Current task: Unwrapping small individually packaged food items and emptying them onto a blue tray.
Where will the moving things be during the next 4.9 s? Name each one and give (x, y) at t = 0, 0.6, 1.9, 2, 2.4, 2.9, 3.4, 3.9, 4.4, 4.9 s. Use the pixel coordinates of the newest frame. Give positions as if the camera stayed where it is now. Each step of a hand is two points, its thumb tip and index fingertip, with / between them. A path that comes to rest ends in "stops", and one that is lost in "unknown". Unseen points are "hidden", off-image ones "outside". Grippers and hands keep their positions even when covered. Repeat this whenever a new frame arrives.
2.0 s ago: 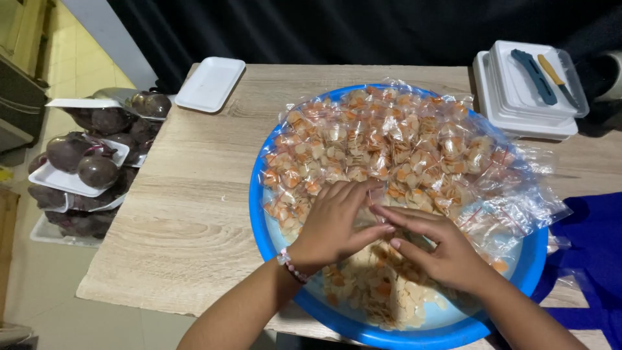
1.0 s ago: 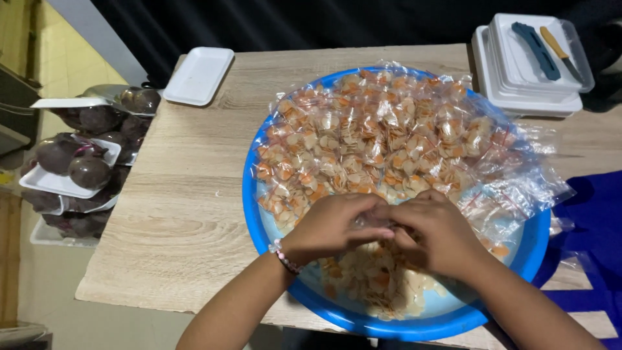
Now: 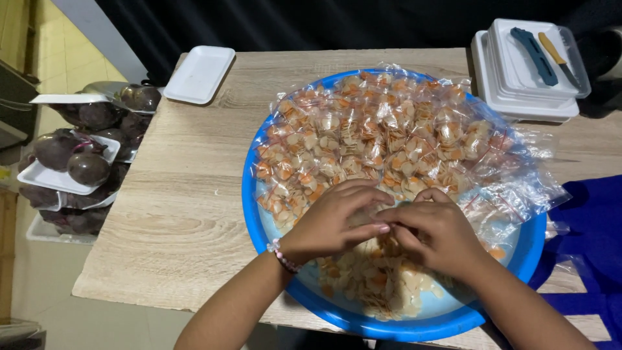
small clear plastic bag: (370, 215) (367, 217) (353, 189) (354, 191) (354, 193) (354, 191) (367, 214) stops
left hand: (387, 233)/(389, 203) (390, 234)/(390, 204) (373, 205)/(372, 172) (372, 205)/(372, 172) (374, 207)/(373, 173) (371, 205)/(371, 173) (385, 234)/(386, 198) (388, 237)/(386, 200) (386, 233)/(392, 189) (388, 234)/(395, 178)
right hand: (391, 227)/(377, 218) (390, 221)/(381, 216) (385, 248)/(375, 228) (385, 250)/(373, 231) (381, 247)/(374, 238) (381, 234)/(375, 227) (396, 213)/(393, 206) stops

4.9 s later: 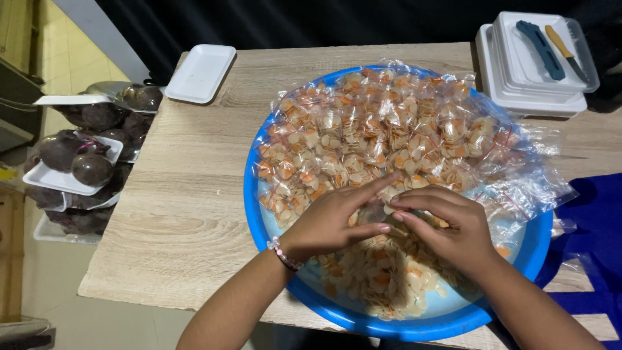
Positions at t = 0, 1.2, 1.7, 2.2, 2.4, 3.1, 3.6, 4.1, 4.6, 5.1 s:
small clear plastic bag: (370, 212) (372, 219) (372, 220) (372, 210) (361, 193) (362, 198) (362, 197) (362, 201) (363, 201) (364, 207)
handful of cracker chips: hidden hidden hidden hidden hidden hidden hidden (392, 214) (395, 197) (394, 199)
left hand: (391, 233)/(397, 176) (390, 241)/(391, 207) (391, 242)/(393, 207) (386, 228)/(387, 200) (378, 209)/(375, 174) (379, 213)/(377, 179) (379, 213)/(378, 179) (374, 219)/(378, 182) (380, 218)/(379, 182) (383, 225)/(383, 189)
right hand: (396, 212)/(394, 204) (395, 215)/(387, 208) (391, 218)/(386, 210) (397, 211)/(393, 203) (393, 213)/(387, 202) (383, 261)/(380, 257) (388, 249)/(373, 240) (395, 221)/(389, 208) (402, 206)/(400, 190) (400, 207)/(397, 188)

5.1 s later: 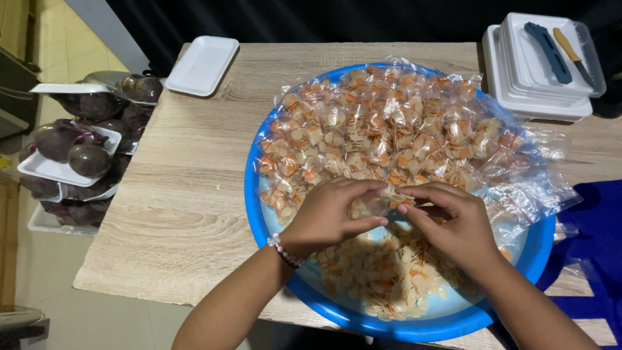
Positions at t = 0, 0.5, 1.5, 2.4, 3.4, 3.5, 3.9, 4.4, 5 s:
small clear plastic bag: (368, 206) (370, 211) (378, 220) (378, 220) (382, 221) (382, 221) (381, 221) (361, 194) (361, 186)
left hand: (387, 224)/(387, 188) (386, 231)/(386, 199) (391, 242)/(392, 209) (390, 240)/(392, 208) (391, 240)/(393, 209) (391, 241)/(392, 210) (390, 240)/(392, 210) (379, 207)/(378, 184) (376, 196)/(374, 169)
right hand: (404, 207)/(402, 188) (401, 209)/(401, 188) (397, 214)/(395, 200) (399, 217)/(396, 205) (400, 212)/(390, 203) (399, 212)/(389, 203) (399, 213)/(387, 203) (405, 204)/(397, 184) (394, 243)/(386, 235)

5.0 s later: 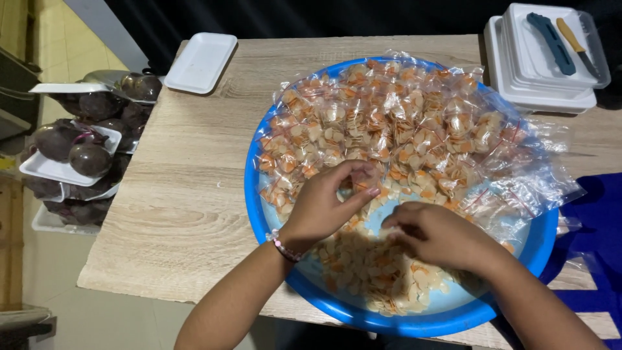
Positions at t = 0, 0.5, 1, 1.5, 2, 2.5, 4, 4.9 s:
small clear plastic bag: (360, 183) (361, 188) (365, 191) (367, 193) (373, 198) (379, 219) (380, 222) (368, 193)
left hand: (374, 193)/(372, 166) (379, 197)/(376, 172) (383, 203)/(381, 175) (384, 206)/(382, 177) (387, 216)/(387, 180) (394, 238)/(403, 205) (393, 243)/(399, 212) (383, 205)/(385, 179)
right hand: (393, 239)/(386, 232) (391, 277)/(370, 256) (392, 257)/(383, 255) (394, 245)/(378, 240) (406, 215)/(398, 212) (409, 207)/(406, 202) (401, 218)/(395, 213) (375, 275)/(378, 259)

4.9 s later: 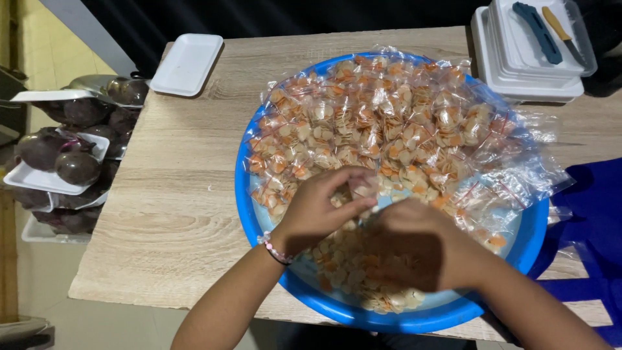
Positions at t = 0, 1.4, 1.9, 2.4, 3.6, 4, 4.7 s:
small clear plastic bag: (358, 191) (342, 178) (345, 181) (352, 187) (367, 213) stops
handful of cracker chips: hidden hidden hidden (391, 188) (387, 200) (385, 201) hidden
left hand: (373, 203)/(375, 175) (362, 187)/(359, 160) (366, 191)/(362, 163) (369, 198)/(366, 171) (380, 234)/(384, 204) stops
right hand: (367, 273)/(369, 257) (378, 236)/(376, 213) (385, 223)/(382, 218) (394, 201)/(393, 188) (392, 210)/(388, 205) (390, 212)/(385, 207) (388, 213)/(382, 210)

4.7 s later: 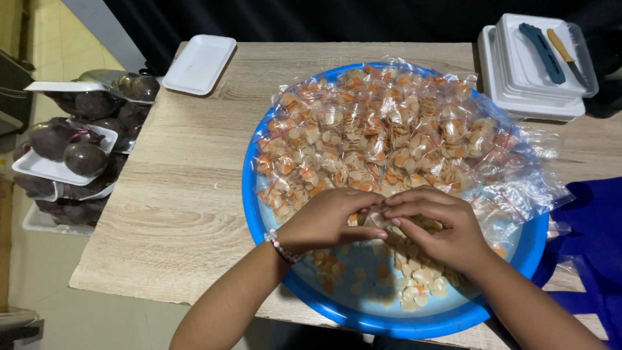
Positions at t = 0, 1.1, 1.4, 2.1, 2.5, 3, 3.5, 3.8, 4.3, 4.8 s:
small clear plastic bag: (373, 219) (353, 181) (359, 189) (370, 219) (372, 219) (371, 221) (370, 218) (368, 201) (352, 181) (354, 182)
left hand: (385, 239)/(387, 210) (370, 195)/(365, 170) (373, 201)/(370, 177) (384, 240)/(389, 210) (385, 239)/(389, 213) (385, 240)/(388, 212) (388, 237)/(391, 205) (383, 220)/(385, 187) (369, 191)/(364, 164) (372, 193)/(367, 166)
right hand: (393, 217)/(388, 214) (388, 233)/(388, 225) (390, 219)/(385, 212) (394, 217)/(390, 213) (397, 218)/(388, 210) (394, 224)/(385, 217) (396, 227)/(384, 221) (402, 222)/(392, 212) (374, 235)/(364, 229) (379, 242)/(371, 234)

